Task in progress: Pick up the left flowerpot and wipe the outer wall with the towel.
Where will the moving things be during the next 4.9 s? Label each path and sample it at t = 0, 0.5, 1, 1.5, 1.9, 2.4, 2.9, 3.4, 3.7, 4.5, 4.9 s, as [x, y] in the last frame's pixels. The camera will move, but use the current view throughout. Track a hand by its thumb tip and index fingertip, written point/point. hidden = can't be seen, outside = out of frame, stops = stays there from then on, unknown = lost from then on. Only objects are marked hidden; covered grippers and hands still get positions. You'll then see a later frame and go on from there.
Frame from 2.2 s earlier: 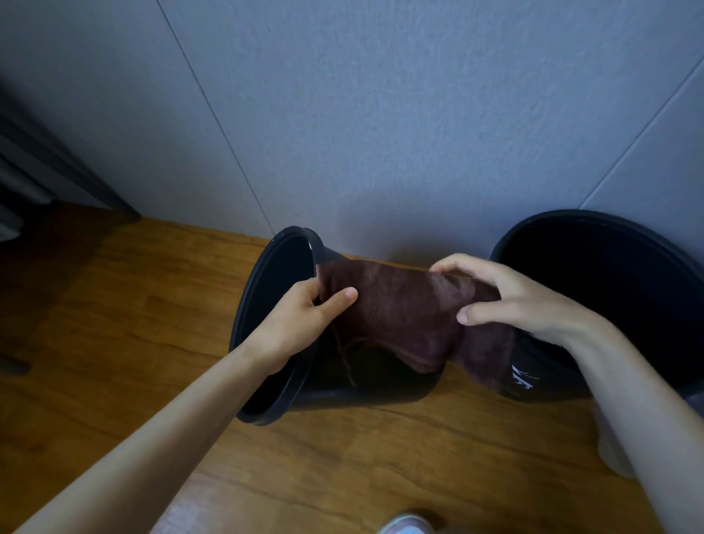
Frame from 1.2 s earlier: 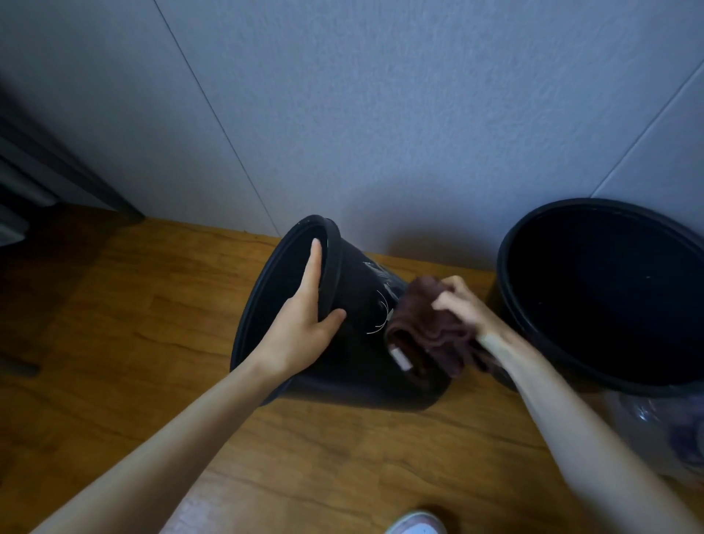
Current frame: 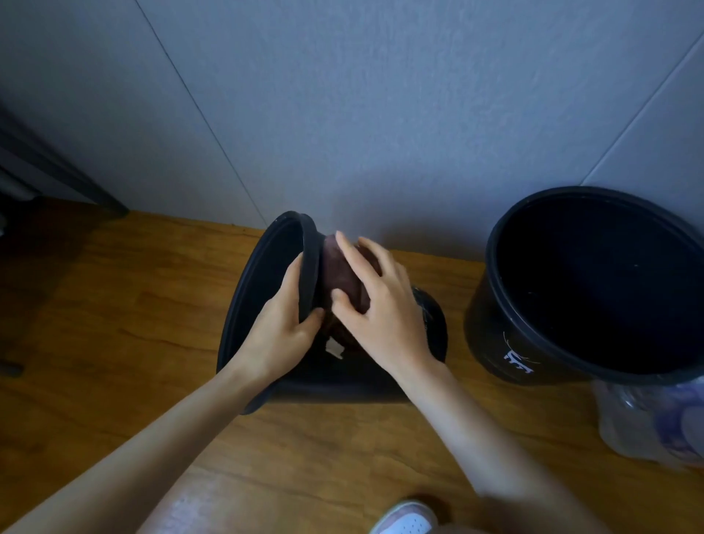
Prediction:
brown towel: [343, 288] [412, 298] [437, 316] [390, 270] [394, 272] [441, 310] [396, 278] [351, 267] [431, 316] [423, 322] [344, 283]
left hand: [325, 305]/[319, 243] [315, 314]/[306, 252] [318, 327]/[313, 259] [323, 338]/[319, 266] [317, 346]/[316, 275] [315, 350]/[316, 278] [322, 344]/[320, 271] [316, 346]/[315, 275] [296, 332]/[297, 271] [313, 317]/[326, 289] [312, 279]/[339, 289]
right hand: [333, 287]/[340, 230] [398, 296]/[406, 255] [430, 306]/[437, 282] [380, 272]/[381, 239] [382, 266]/[381, 242] [430, 302]/[432, 284] [389, 273]/[386, 250] [340, 256]/[338, 224] [419, 309]/[421, 284] [416, 318]/[439, 281] [329, 288]/[337, 238]

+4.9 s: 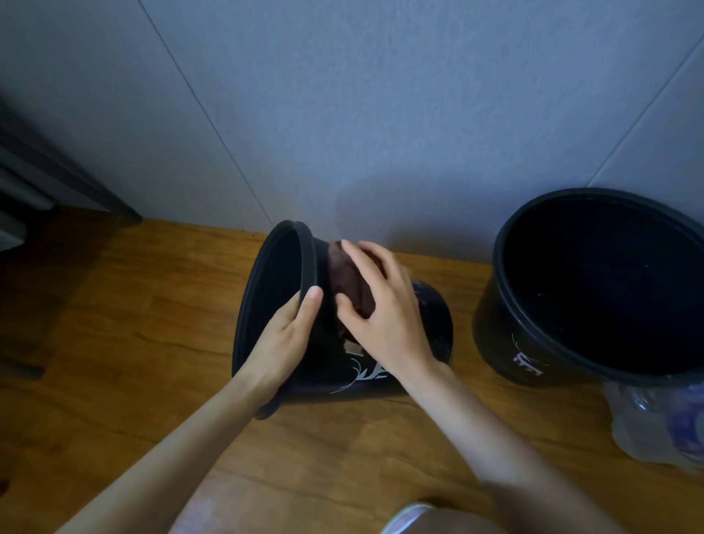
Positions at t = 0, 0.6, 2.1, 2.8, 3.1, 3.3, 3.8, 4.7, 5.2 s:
black plastic flowerpot with deer print: [332, 319] [328, 323] [332, 319] [331, 317] [336, 312] [334, 322] [333, 326] [335, 343] [338, 342]
brown towel: [352, 286] [421, 297] [388, 275] [408, 287] [368, 293] [445, 311] [438, 329] [390, 308] [355, 347]
left hand: [321, 283]/[346, 292] [316, 292]/[340, 293] [314, 301]/[336, 302] [315, 286]/[338, 292] [322, 280]/[344, 289] [322, 292]/[344, 283] [330, 275]/[336, 260] [311, 278]/[315, 268] [300, 274]/[309, 269]
right hand: [337, 292]/[345, 242] [410, 289]/[415, 263] [378, 270]/[381, 242] [396, 291]/[401, 260] [356, 308]/[353, 267] [432, 317]/[438, 288] [430, 326]/[448, 285] [376, 312]/[408, 257] [346, 361]/[361, 315]

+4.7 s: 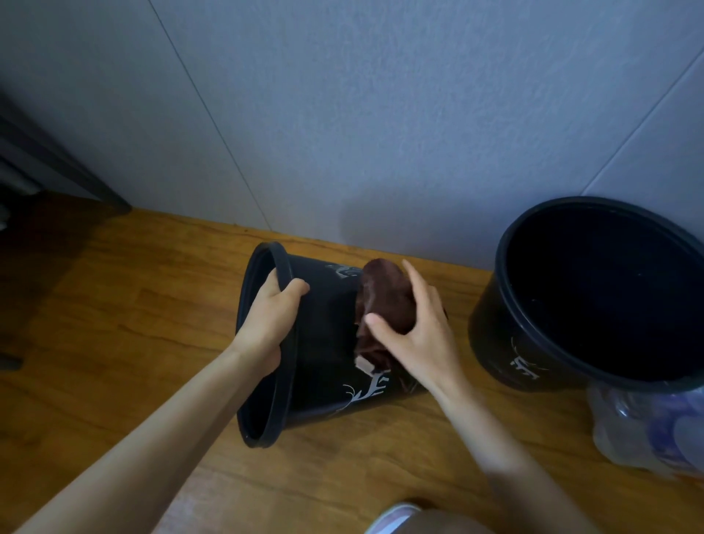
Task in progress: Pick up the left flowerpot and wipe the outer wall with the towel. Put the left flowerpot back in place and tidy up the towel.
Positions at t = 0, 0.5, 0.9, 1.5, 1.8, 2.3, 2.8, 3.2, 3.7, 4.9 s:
black plastic flowerpot with deer print: [328, 341] [331, 340] [324, 347] [331, 338] [334, 337] [326, 333] [335, 335] [341, 327] [348, 330] [273, 305]
brown towel: [384, 308] [348, 346] [448, 316] [437, 298] [336, 292] [417, 293] [421, 300] [387, 279] [450, 320] [464, 290]
left hand: [306, 275]/[310, 265] [295, 271]/[304, 266] [283, 278]/[292, 273] [295, 284]/[306, 270] [305, 303]/[320, 280] [309, 309]/[317, 282] [308, 306]/[318, 278] [337, 302]/[351, 277] [331, 307]/[344, 282] [335, 339]/[346, 297]
right hand: [370, 311]/[403, 257] [338, 359]/[355, 314] [434, 320]/[453, 298] [422, 301]/[441, 276] [319, 303]/[332, 256] [409, 294]/[420, 269] [411, 301]/[422, 271] [376, 280]/[387, 241] [440, 327]/[452, 292] [497, 270]/[457, 273]

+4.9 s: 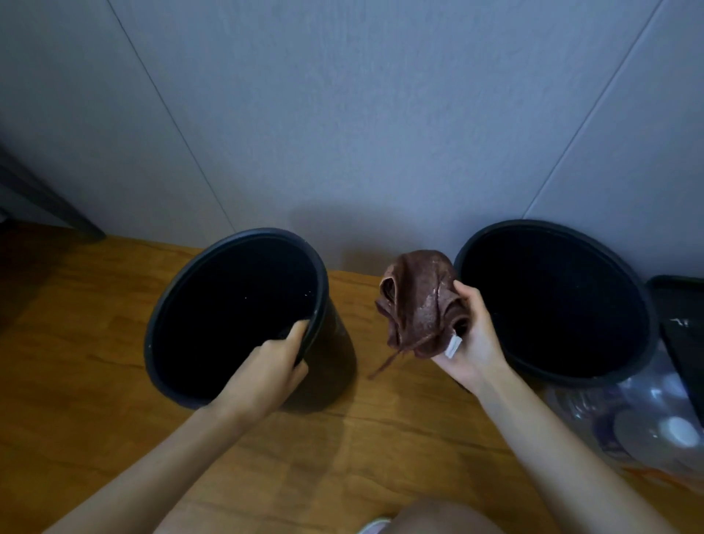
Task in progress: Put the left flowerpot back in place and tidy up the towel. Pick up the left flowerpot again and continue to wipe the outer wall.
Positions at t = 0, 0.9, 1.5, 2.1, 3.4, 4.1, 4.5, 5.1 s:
black plastic flowerpot with deer print: [248, 322] [263, 336] [263, 336] [263, 336] [263, 336] [263, 336] [263, 336] [286, 319]
brown towel: [421, 303] [416, 297] [406, 311] [418, 313] [419, 299] [431, 277] [431, 292] [432, 289]
left hand: [307, 353]/[317, 313] [397, 370]/[357, 297] [395, 224]/[383, 215] [388, 271]/[395, 256] [389, 279]/[377, 286] [428, 280]/[439, 232] [360, 317]/[342, 300] [306, 297]/[308, 277]
right hand: [447, 284]/[415, 288] [449, 255]/[408, 264] [448, 266]/[413, 295] [440, 292]/[435, 282] [450, 273]/[472, 294] [430, 246]/[412, 258] [437, 291]/[439, 273] [418, 293]/[421, 269]

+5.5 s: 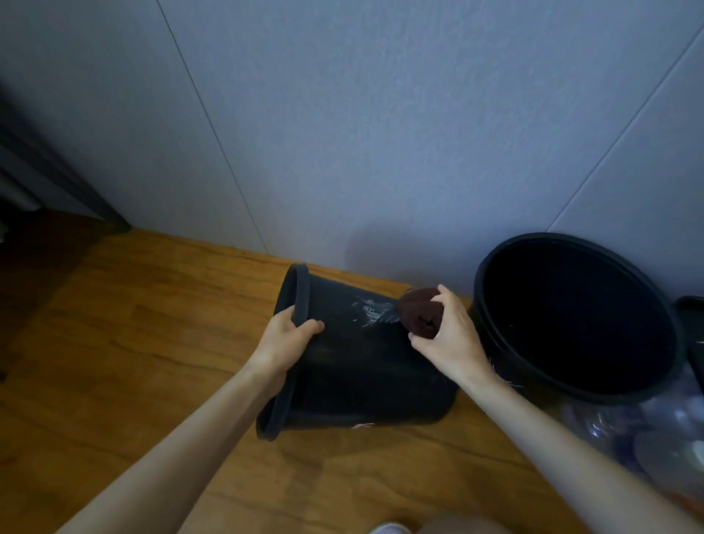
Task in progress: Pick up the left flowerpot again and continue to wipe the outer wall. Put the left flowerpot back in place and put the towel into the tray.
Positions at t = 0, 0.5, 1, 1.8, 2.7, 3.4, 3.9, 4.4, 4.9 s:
black plastic flowerpot with deer print: [350, 352] [357, 361] [326, 358] [346, 333] [338, 322] [340, 312] [342, 307] [346, 306] [346, 289]
brown towel: [422, 313] [334, 347] [421, 329] [405, 308] [342, 306] [351, 298] [414, 326] [441, 350] [451, 343]
left hand: [322, 319]/[327, 311] [306, 291]/[320, 310] [277, 285]/[291, 297] [307, 304]/[315, 335] [316, 290]/[322, 317] [335, 272]/[340, 299] [350, 263]/[341, 294] [381, 294]/[376, 293] [386, 320]/[389, 304]
right hand: [407, 335]/[422, 305] [313, 398]/[314, 327] [394, 356]/[398, 314] [377, 317]/[390, 281] [314, 340]/[330, 278] [323, 323]/[342, 270] [390, 336]/[415, 298] [422, 363]/[443, 328] [451, 332]/[448, 302]

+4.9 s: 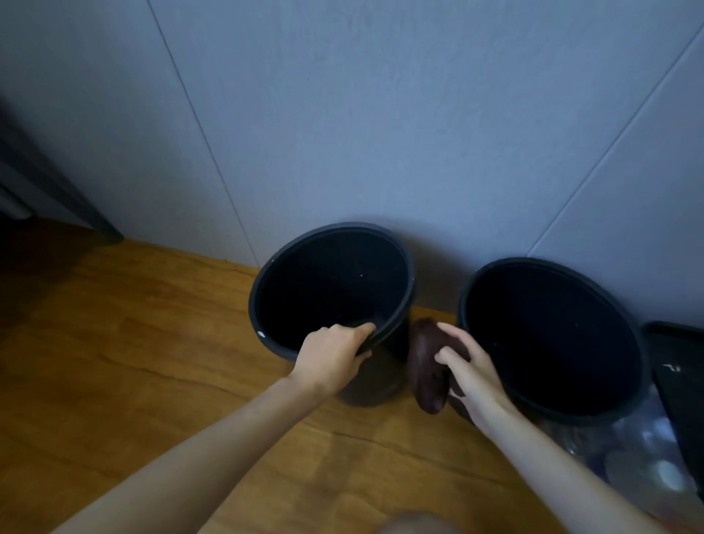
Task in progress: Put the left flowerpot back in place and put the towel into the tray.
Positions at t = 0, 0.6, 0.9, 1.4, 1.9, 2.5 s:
black plastic flowerpot with deer print: [334, 308] [369, 307] [365, 309] [358, 307] stops
brown towel: [433, 363] [488, 335] [494, 338] [530, 347] [701, 432] outside
left hand: [371, 341]/[375, 325] [365, 354]/[385, 345] [369, 361]/[385, 348] [547, 370]/[540, 303] [658, 354]/[639, 344] outside
right hand: [434, 353]/[431, 324] [507, 327]/[494, 293] [511, 329]/[498, 293] [541, 321]/[507, 311] outside outside

